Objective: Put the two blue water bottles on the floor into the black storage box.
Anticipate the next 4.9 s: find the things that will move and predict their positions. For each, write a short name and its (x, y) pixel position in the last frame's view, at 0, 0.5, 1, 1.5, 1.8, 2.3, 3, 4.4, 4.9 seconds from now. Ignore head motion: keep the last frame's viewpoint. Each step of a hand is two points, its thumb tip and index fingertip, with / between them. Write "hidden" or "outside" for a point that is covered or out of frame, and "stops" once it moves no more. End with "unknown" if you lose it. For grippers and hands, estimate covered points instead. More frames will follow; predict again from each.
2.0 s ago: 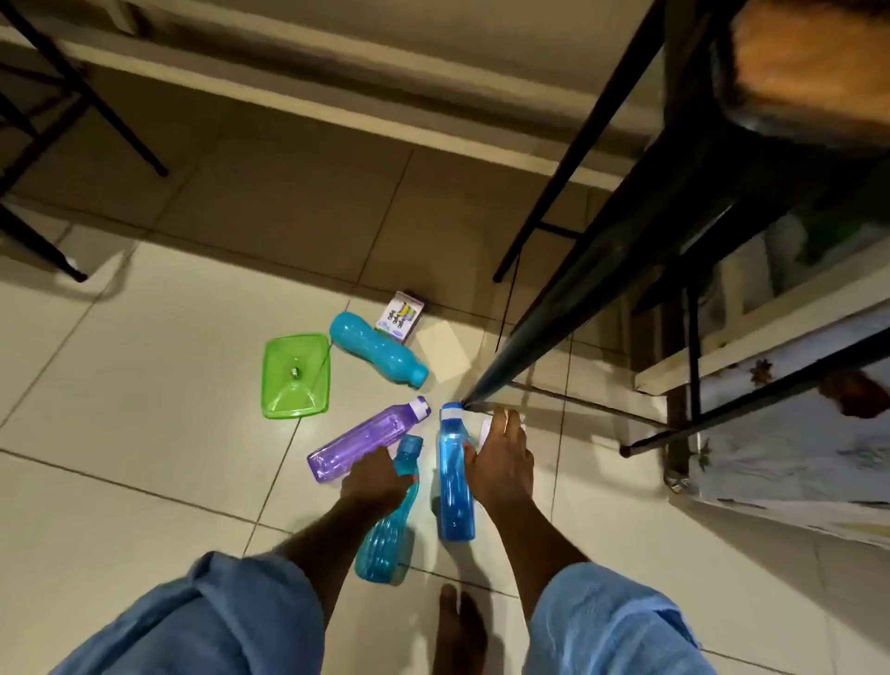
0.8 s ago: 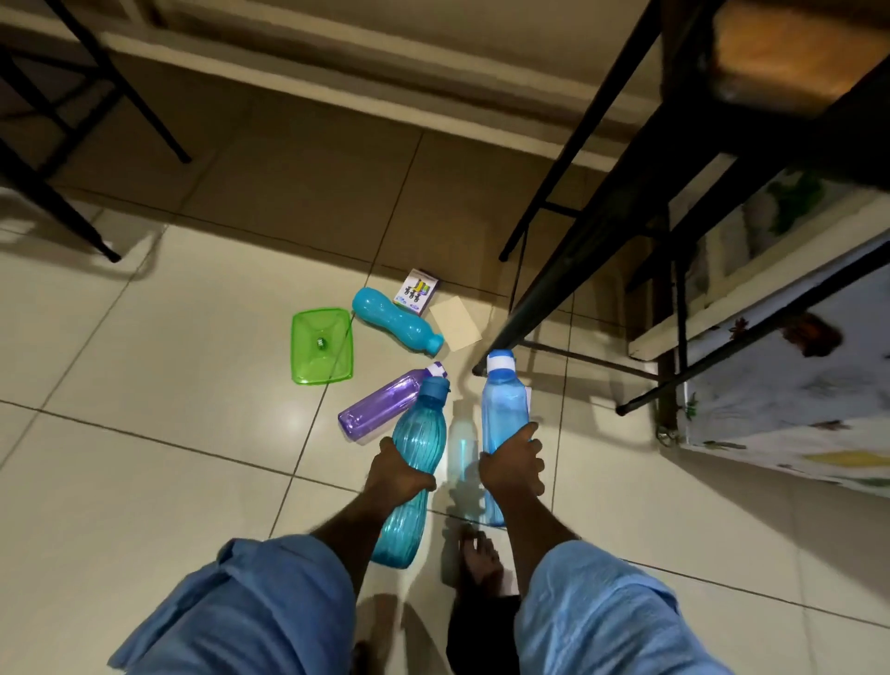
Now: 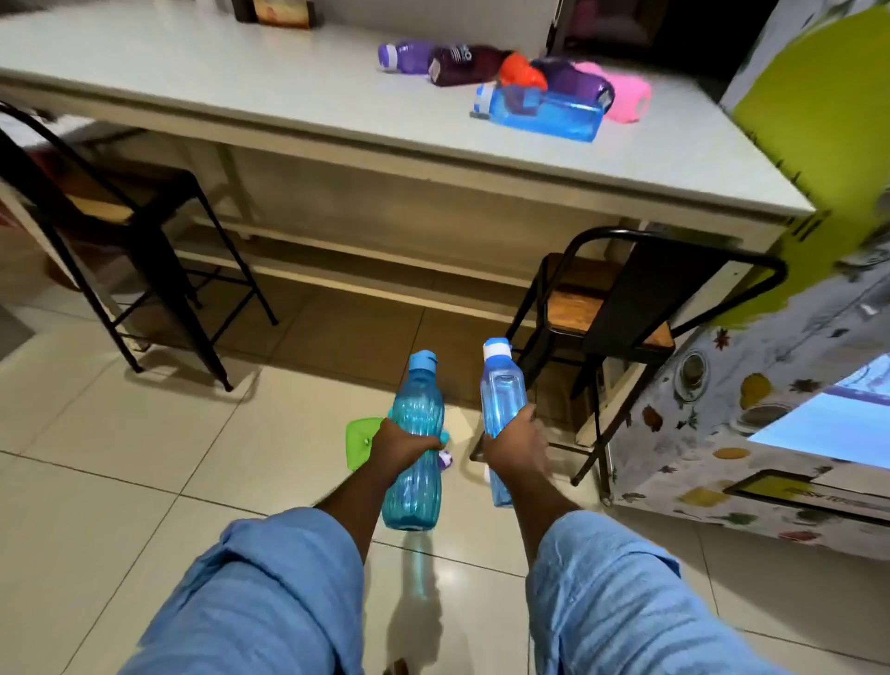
translucent teal ribbed water bottle: (416, 445) (385, 488) (60, 612) outside outside outside outside outside hidden
blue square water bottle with white cap: (505, 420) (478, 451) (221, 517) outside outside outside outside outside outside
left hand: (446, 448)/(418, 435) (411, 471)/(383, 467) (115, 553)/(111, 558) outside outside outside outside outside outside
right hand: (486, 439)/(534, 408) (446, 469)/(498, 432) (189, 535)/(260, 476) outside outside outside outside outside outside

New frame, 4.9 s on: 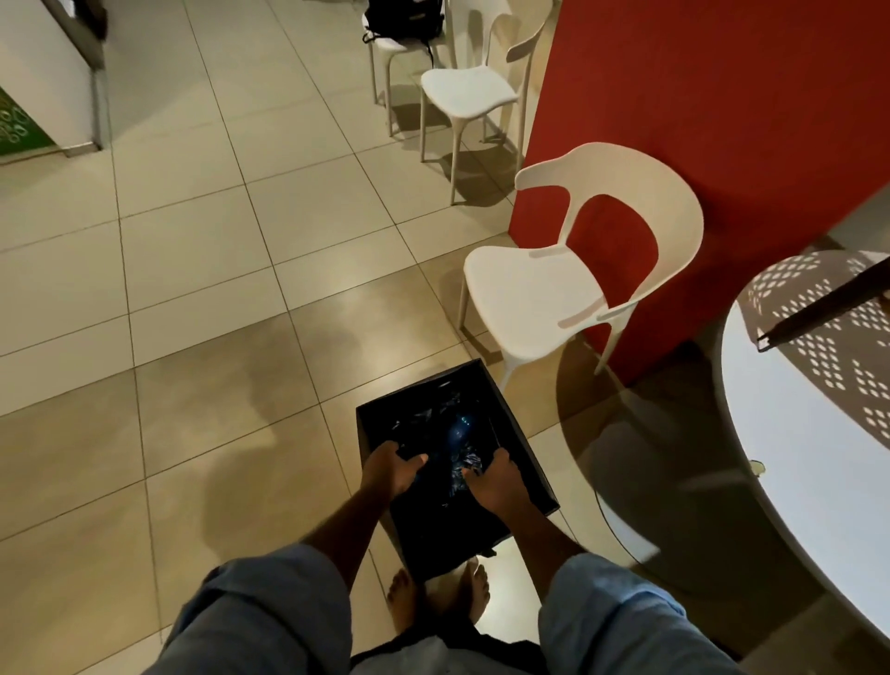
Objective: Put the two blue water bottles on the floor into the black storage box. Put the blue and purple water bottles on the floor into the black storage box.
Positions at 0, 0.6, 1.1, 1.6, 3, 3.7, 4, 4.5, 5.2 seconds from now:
left hand: (426, 454)/(404, 455) (455, 439)/(434, 430) (458, 470)/(443, 434) outside/(539, 625) unknown
right hand: (465, 469)/(498, 453) (494, 469)/(521, 455) (478, 513)/(512, 516) outside unknown

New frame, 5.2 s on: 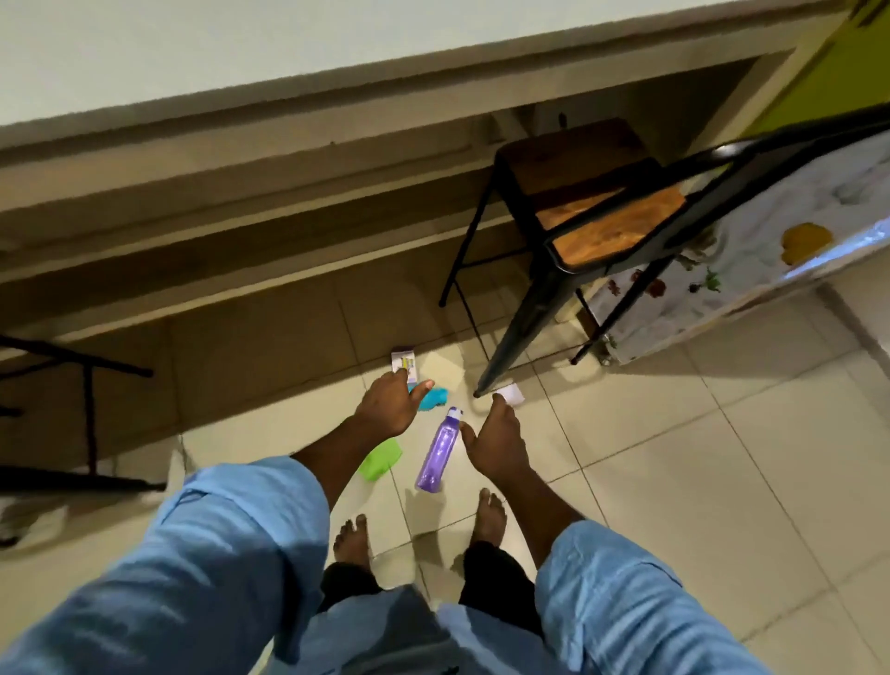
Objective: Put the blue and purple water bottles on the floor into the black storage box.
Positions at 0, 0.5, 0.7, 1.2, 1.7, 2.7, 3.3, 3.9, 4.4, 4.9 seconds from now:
opaque turquoise curvy water bottle: (426, 399) (426, 399) (426, 399) (405, 394) (407, 429) (414, 474) outside outside outside outside
purple square water bottle with white cap: (439, 451) (439, 451) (439, 451) (441, 451) (457, 454) (494, 463) outside outside outside outside
left hand: (429, 383)/(406, 384) (420, 408)/(397, 391) (411, 410)/(395, 389) (395, 403)/(393, 383) (399, 441)/(390, 418) (443, 504)/(408, 496) outside outside outside outside
right hand: (460, 423)/(493, 397) (434, 415)/(463, 412) (427, 431)/(455, 428) (428, 446)/(452, 446) (440, 448)/(463, 444) (463, 455)/(505, 431) outside outside outside outside

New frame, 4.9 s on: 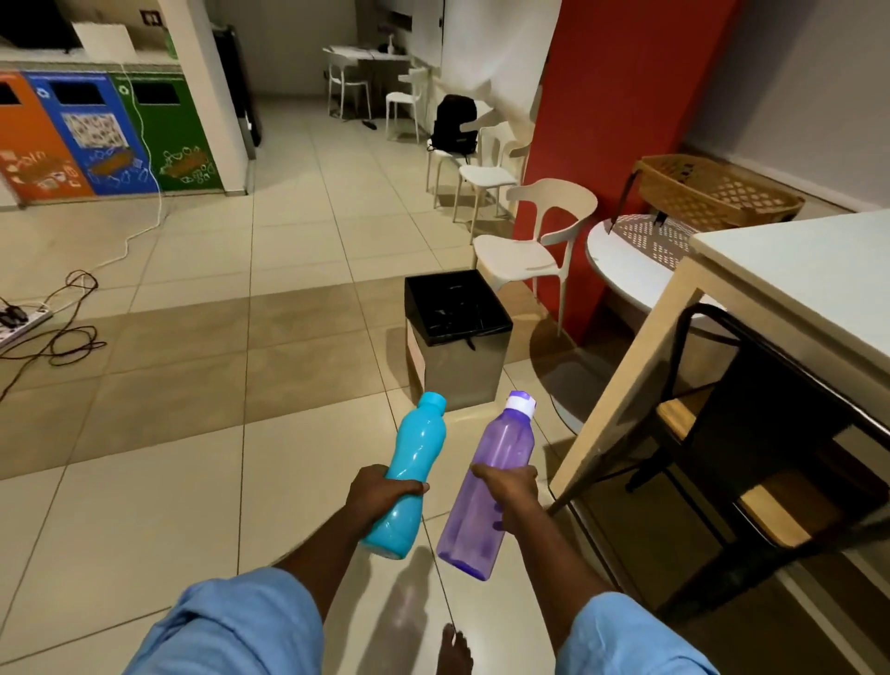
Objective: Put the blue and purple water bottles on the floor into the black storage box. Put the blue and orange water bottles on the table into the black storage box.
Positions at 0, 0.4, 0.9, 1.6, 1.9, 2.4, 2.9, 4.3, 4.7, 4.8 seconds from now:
opaque turquoise curvy water bottle: (407, 475) (409, 368) (402, 283) (427, 235) (437, 240) (432, 248) (431, 253) hidden hidden hidden
purple square water bottle with white cap: (489, 486) (467, 371) (451, 290) (459, 247) (462, 243) (446, 247) hidden hidden hidden hidden
left hand: (429, 486)/(407, 481) (428, 368)/(408, 371) (416, 277)/(405, 283) (438, 231)/(430, 239) (446, 235)/(433, 239) (445, 230)/(439, 236) (455, 239)/(456, 245) (529, 413)/(555, 415) (616, 531)/(648, 540) (635, 563)/(671, 576)
right hand: (470, 469)/(509, 468) (448, 359)/(480, 357) (436, 275)/(464, 282) (446, 236)/(470, 245) (448, 231)/(469, 243) (453, 236)/(461, 251) (453, 244)/(462, 253) (529, 422)/(549, 464) (603, 548)/(621, 622) (621, 584)/(640, 667)

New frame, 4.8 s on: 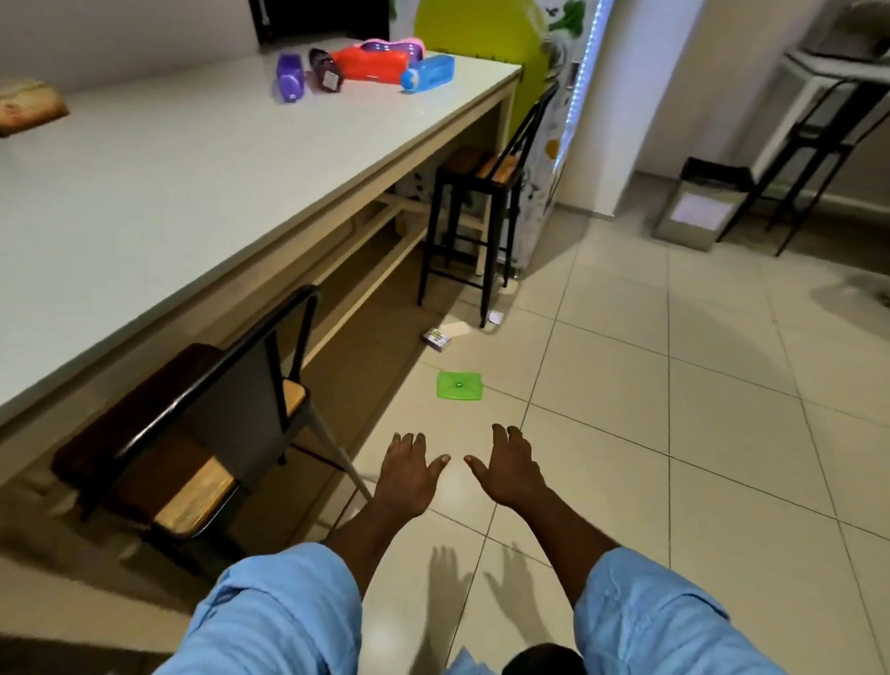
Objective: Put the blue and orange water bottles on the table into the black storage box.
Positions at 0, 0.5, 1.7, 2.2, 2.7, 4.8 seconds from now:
orange curvy water bottle: (370, 64) (370, 64) (370, 64) (370, 64) (370, 64) (391, 65)
left hand: (441, 454)/(417, 435) (497, 370)/(472, 361) (548, 192)/(528, 181) (531, 143)/(510, 133) (493, 80)/(473, 69) (427, 66)/(418, 80)
right hand: (468, 454)/(498, 426) (519, 371)/(536, 348) (556, 195)/(561, 178) (530, 144)/(524, 121) (489, 104)/(485, 73) (397, 62)/(391, 60)

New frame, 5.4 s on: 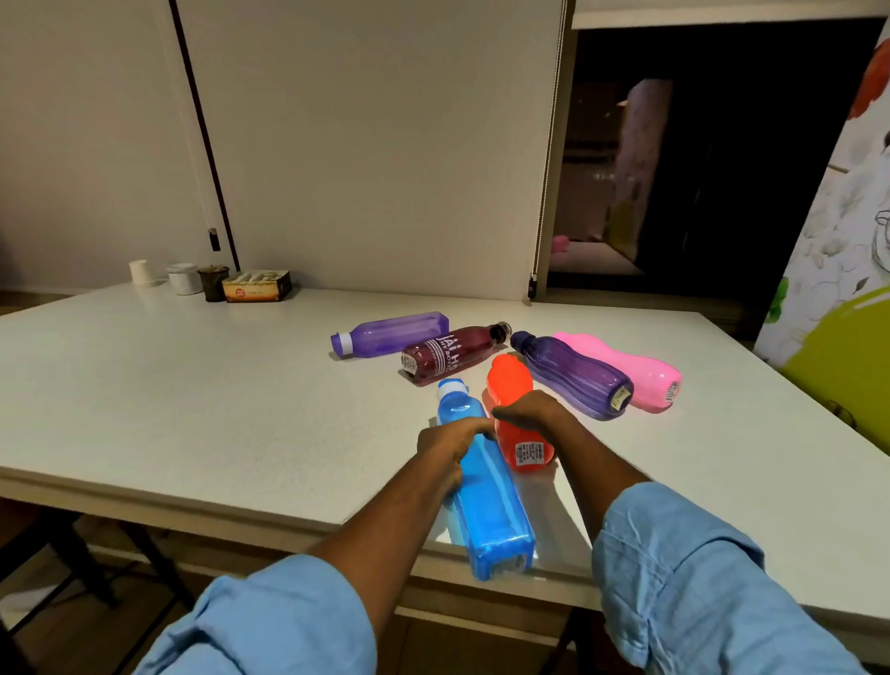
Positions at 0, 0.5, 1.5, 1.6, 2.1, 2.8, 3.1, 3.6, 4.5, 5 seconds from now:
blue square water bottle with white cap: (481, 476) (422, 464) outside outside outside outside outside outside outside outside
orange curvy water bottle: (517, 411) (498, 412) outside outside outside outside outside outside outside outside
left hand: (497, 433)/(464, 436) (439, 426)/(421, 432) outside outside outside outside outside outside outside outside
right hand: (493, 411)/(529, 404) (469, 413)/(507, 415) outside outside outside outside outside outside outside outside

